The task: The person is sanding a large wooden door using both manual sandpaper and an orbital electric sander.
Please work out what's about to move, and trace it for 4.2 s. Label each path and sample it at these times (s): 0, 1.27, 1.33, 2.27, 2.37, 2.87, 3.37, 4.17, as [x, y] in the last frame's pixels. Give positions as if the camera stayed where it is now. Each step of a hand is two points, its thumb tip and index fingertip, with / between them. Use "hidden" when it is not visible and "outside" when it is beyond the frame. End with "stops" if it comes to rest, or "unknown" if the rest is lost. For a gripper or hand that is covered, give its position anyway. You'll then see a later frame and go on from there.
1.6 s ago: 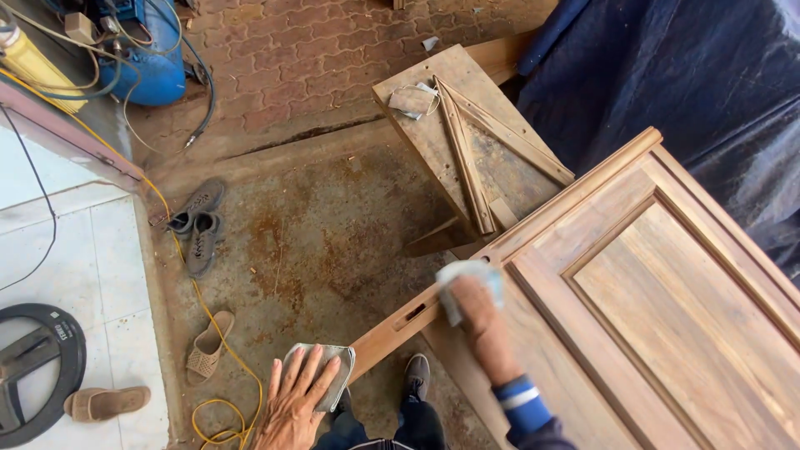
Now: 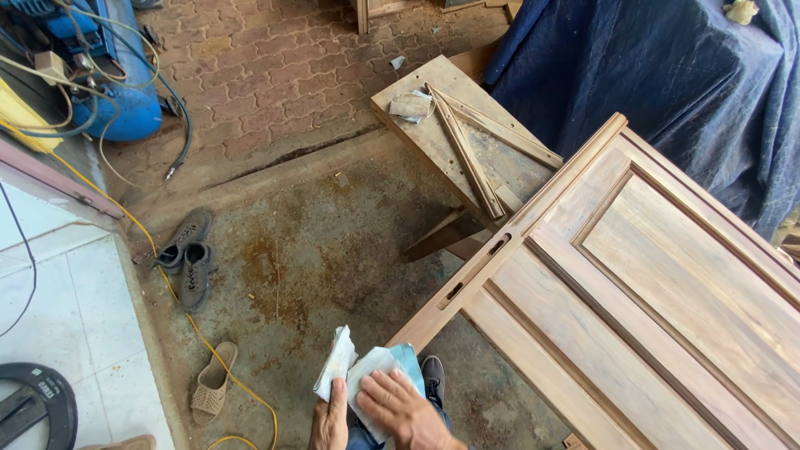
white and light blue sandpaper sheet: [386, 382] [537, 228] [516, 252] [565, 192] [569, 190] [538, 224] [542, 211] [529, 222]
folded gray sandpaper pad: [335, 363] [399, 348] [402, 347] [439, 317] [443, 315] [456, 306] [467, 304] [466, 297]
right hand: [398, 388]/[374, 376] [536, 254]/[521, 227] [538, 278]/[502, 254] [571, 208]/[543, 202] [560, 209]/[546, 196] [549, 235]/[531, 222] [546, 225]/[524, 225] [537, 233]/[517, 232]

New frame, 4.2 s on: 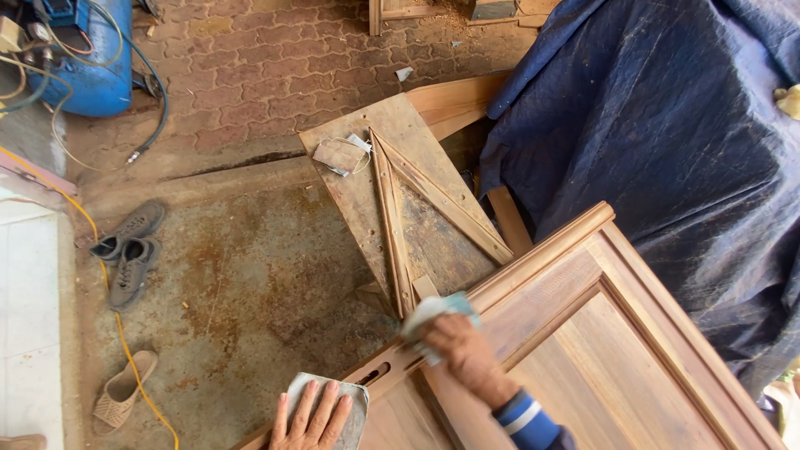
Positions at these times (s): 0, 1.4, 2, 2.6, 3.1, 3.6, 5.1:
white and light blue sandpaper sheet: [439, 321] [520, 279] [448, 342] [526, 266] [589, 282] [566, 294] [521, 301]
folded gray sandpaper pad: [328, 410] [398, 383] [337, 407] [359, 402] [499, 304] [417, 367] [338, 393]
left hand: [345, 429]/[343, 395] [410, 414]/[414, 365] [351, 434]/[354, 408] [366, 413]/[376, 397] [503, 342]/[511, 296] [421, 401]/[432, 354] [353, 432]/[352, 375]
right hand: [446, 337]/[419, 333] [517, 299]/[502, 278] [456, 364]/[435, 339] [518, 287]/[497, 266] [578, 301]/[564, 276] [553, 317]/[536, 293] [493, 331]/[505, 296]

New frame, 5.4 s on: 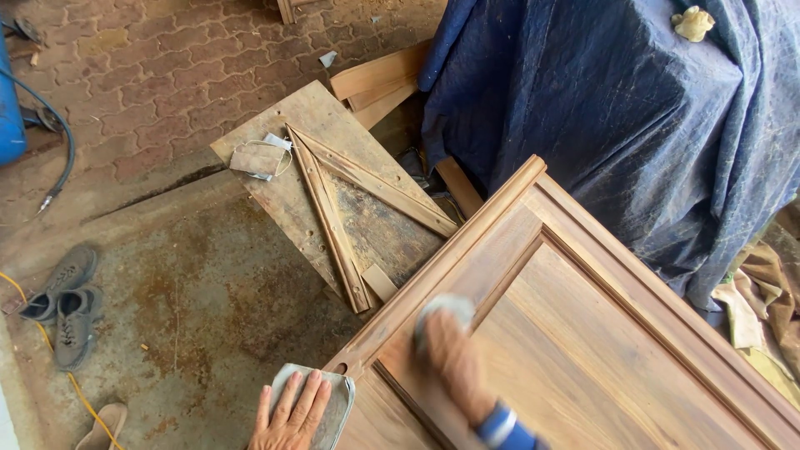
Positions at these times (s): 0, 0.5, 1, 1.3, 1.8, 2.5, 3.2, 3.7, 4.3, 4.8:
white and light blue sandpaper sheet: [442, 320] [448, 317] [422, 342] [429, 319] [415, 381] outside [416, 407] [310, 413] outside outside
folded gray sandpaper pad: [312, 404] [317, 398] [312, 400] [302, 398] [291, 373] [291, 365] outside outside outside outside
left hand: [326, 425]/[322, 382] [333, 423]/[325, 376] [330, 433]/[322, 380] [315, 436]/[314, 373] [295, 413]/[308, 354] [296, 401]/[302, 351] outside outside outside outside
right hand: [447, 340]/[435, 314] [458, 335]/[436, 309] [434, 357]/[413, 329] [411, 344]/[410, 305] [398, 410]/[403, 370] outside [405, 445]/[404, 413] outside/[272, 437] outside outside

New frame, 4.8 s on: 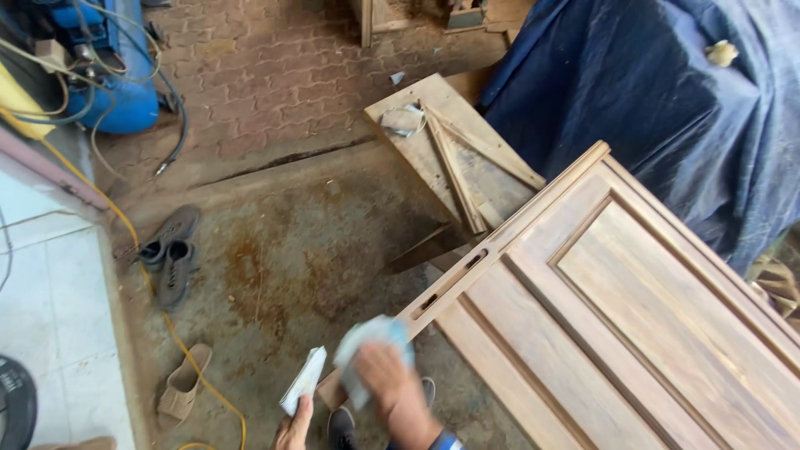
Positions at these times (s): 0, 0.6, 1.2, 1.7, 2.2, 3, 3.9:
white and light blue sandpaper sheet: [372, 355] [455, 295] [549, 208] [570, 179] [551, 199] [598, 196] [590, 206]
folded gray sandpaper pad: [304, 380] [378, 345] [421, 281] [484, 254] [492, 256] [507, 253] [499, 259]
left hand: [310, 421]/[306, 410] [394, 340]/[392, 326] [461, 284]/[463, 271] [494, 261]/[499, 244] [505, 265]/[509, 239] [517, 267]/[522, 241] [510, 292]/[521, 240]
right hand: [389, 374]/[367, 347] [482, 302]/[462, 280] [554, 225]/[543, 211] [573, 195]/[562, 181] [553, 217]/[541, 198] [593, 215]/[580, 199] [581, 221]/[581, 200]

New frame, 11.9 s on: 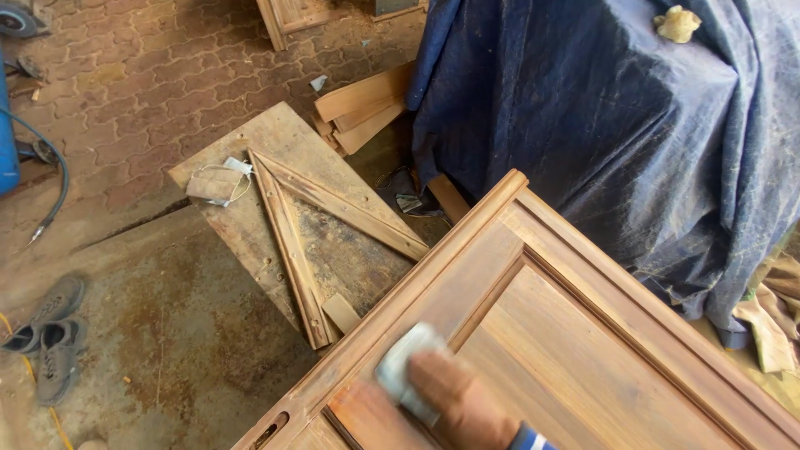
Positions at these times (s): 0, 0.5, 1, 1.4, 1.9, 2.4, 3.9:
white and light blue sandpaper sheet: [414, 369] [483, 282] [388, 379] [326, 407] [359, 353] [322, 385] outside
right hand: [434, 389]/[413, 367] [501, 304]/[483, 282] [413, 414]/[382, 385] [351, 426]/[322, 405] [364, 383]/[344, 360] [340, 403]/[322, 385] outside

